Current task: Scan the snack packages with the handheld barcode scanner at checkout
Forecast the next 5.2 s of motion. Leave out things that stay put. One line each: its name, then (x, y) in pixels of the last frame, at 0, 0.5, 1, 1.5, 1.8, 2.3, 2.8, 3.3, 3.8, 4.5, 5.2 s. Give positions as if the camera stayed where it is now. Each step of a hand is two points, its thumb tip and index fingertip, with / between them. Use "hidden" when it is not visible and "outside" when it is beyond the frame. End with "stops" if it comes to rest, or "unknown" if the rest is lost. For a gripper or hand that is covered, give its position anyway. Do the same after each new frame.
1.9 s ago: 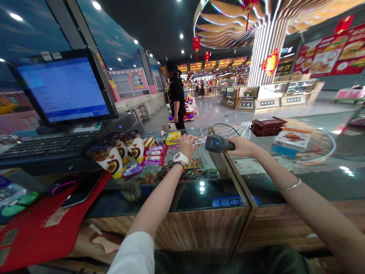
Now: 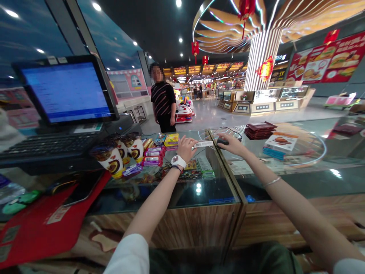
white and orange snack box: (202, 144) (188, 154) (190, 153) (194, 147) (190, 143) (187, 142) stops
white and orange snack box: (282, 142) (282, 142) (282, 142) (282, 142) (282, 142) (282, 142) (282, 142) (282, 142) (282, 142) (282, 136) (248, 126)
left hand: (197, 146)/(199, 144) (181, 162)/(185, 160) (187, 161)/(187, 157) (190, 155)/(192, 151) (185, 152)/(188, 151) (183, 152)/(186, 149) (187, 152)/(189, 144) (237, 158)/(239, 148) (264, 151)/(265, 138) (267, 149)/(272, 136) (233, 136)/(238, 127)
right hand: (220, 144)/(215, 134) (198, 161)/(195, 155) (199, 157)/(197, 153) (203, 151)/(203, 149) (197, 150)/(196, 149) (197, 152)/(191, 146) (200, 150)/(194, 141) (247, 152)/(240, 139) (285, 153)/(288, 141) (284, 156)/(286, 140) (258, 134)/(254, 128)

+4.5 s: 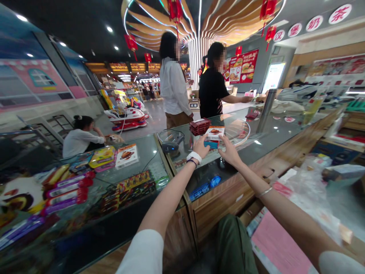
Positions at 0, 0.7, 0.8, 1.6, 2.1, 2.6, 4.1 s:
handheld barcode scanner: (171, 146) (171, 146) (171, 146) (171, 146) (171, 146) (176, 148) (159, 152)
white and orange snack box: (214, 133) (184, 131) (176, 133) (147, 146) (144, 146) (152, 150) (136, 150)
left hand: (207, 146)/(209, 134) (174, 143)/(177, 132) (167, 144)/(169, 133) (140, 154)/(143, 149) (137, 153)/(139, 149) (145, 156)/(147, 152) (132, 157)/(134, 153)
right hand: (219, 149)/(218, 135) (195, 136)/(191, 131) (187, 137)/(184, 131) (158, 147)/(154, 144) (165, 143)/(157, 135) (182, 151)/(170, 144) (164, 159)/(163, 151)

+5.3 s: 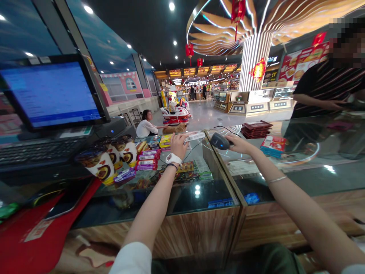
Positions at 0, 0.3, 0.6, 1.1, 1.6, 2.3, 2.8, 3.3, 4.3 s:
handheld barcode scanner: (221, 142) (226, 146) stops
white and orange snack box: (194, 136) (195, 137) (196, 137) (190, 140) (183, 142) (182, 143) (180, 139) stops
left hand: (187, 141)/(189, 137) (188, 142)/(190, 137) (188, 142)/(190, 138) (184, 146)/(187, 142) (180, 151)/(182, 147) (180, 153)/(182, 149) (181, 157)/(185, 151) (180, 157)/(184, 150) (235, 160)/(241, 148)
right hand: (227, 147)/(220, 141) (230, 150)/(223, 145) (233, 150)/(223, 148) (198, 145)/(193, 139) (192, 148)/(188, 144) (193, 157)/(188, 150) (193, 157)/(187, 149) (193, 157)/(187, 150) (246, 153)/(242, 139)

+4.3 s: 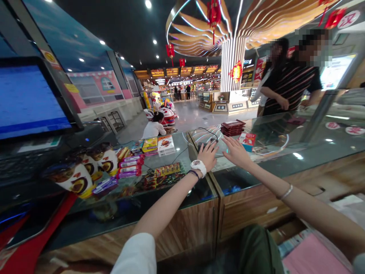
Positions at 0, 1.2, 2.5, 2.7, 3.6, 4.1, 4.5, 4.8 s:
handheld barcode scanner: (210, 142) (210, 142) (210, 142) (210, 142) (210, 142) (210, 142) (207, 149) (202, 143)
red and blue snack box: (248, 139) (247, 138) (189, 145) (183, 147) (185, 148) (179, 146) stops
left hand: (216, 159)/(220, 147) (237, 150)/(241, 141) (181, 151)/(180, 136) (176, 154)/(178, 137) (179, 158)/(183, 144) (174, 155)/(175, 145) (173, 155)/(175, 144) (172, 153)/(173, 143)
right hand: (224, 151)/(221, 139) (249, 152)/(247, 143) (204, 144)/(201, 144) (195, 142)/(192, 143) (192, 155)/(186, 144) (217, 142)/(205, 135) (213, 150)/(204, 147) (208, 148)/(202, 144)

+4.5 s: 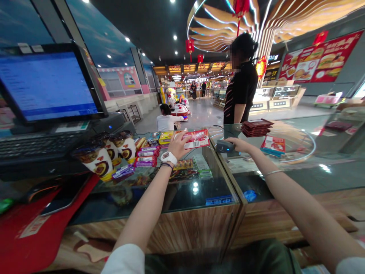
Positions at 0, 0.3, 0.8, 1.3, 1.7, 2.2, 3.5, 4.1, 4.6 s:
handheld barcode scanner: (226, 146) (222, 139) (213, 141) (212, 142) (211, 142) (216, 139) (226, 145) stops
red and blue snack box: (196, 139) (194, 137) (192, 136) (191, 135) (190, 135) (193, 138) (185, 131) (182, 136) (182, 138)
right hand: (231, 148)/(221, 144) (227, 145)/(220, 140) (218, 147)/(214, 140) (216, 149)/(213, 141) (216, 149)/(213, 141) (221, 147)/(214, 139) (196, 149)/(189, 134) (180, 141)/(184, 131) (186, 147)/(185, 138)

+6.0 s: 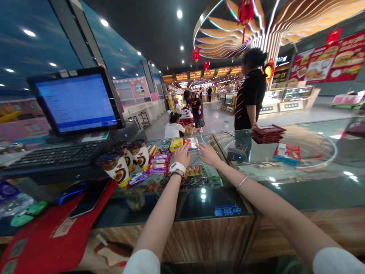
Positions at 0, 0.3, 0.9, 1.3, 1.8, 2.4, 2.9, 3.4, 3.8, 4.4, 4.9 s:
red and blue snack box: (288, 151) (288, 151) (288, 151) (287, 146) (287, 147) (285, 140) (248, 137) (216, 136) (213, 137) (219, 150) (215, 149)
left hand: (188, 154)/(191, 145) (205, 154)/(208, 146) (269, 159)/(274, 151) (276, 154)/(276, 143) (275, 154)/(275, 149) (273, 152)/(273, 146) (241, 151)/(240, 144) (214, 151)/(211, 140) (210, 153)/(210, 143) (209, 156)/(212, 138) (209, 158)/(208, 141)
right hand: (202, 156)/(195, 146) (219, 154)/(212, 142) (284, 158)/(281, 146) (287, 158)/(290, 147) (290, 158)/(284, 149) (286, 154)/(284, 144) (253, 150)/(249, 142) (222, 148)/(217, 141) (219, 146)/(221, 135) (228, 144)/(222, 142) (220, 158)/(217, 141)

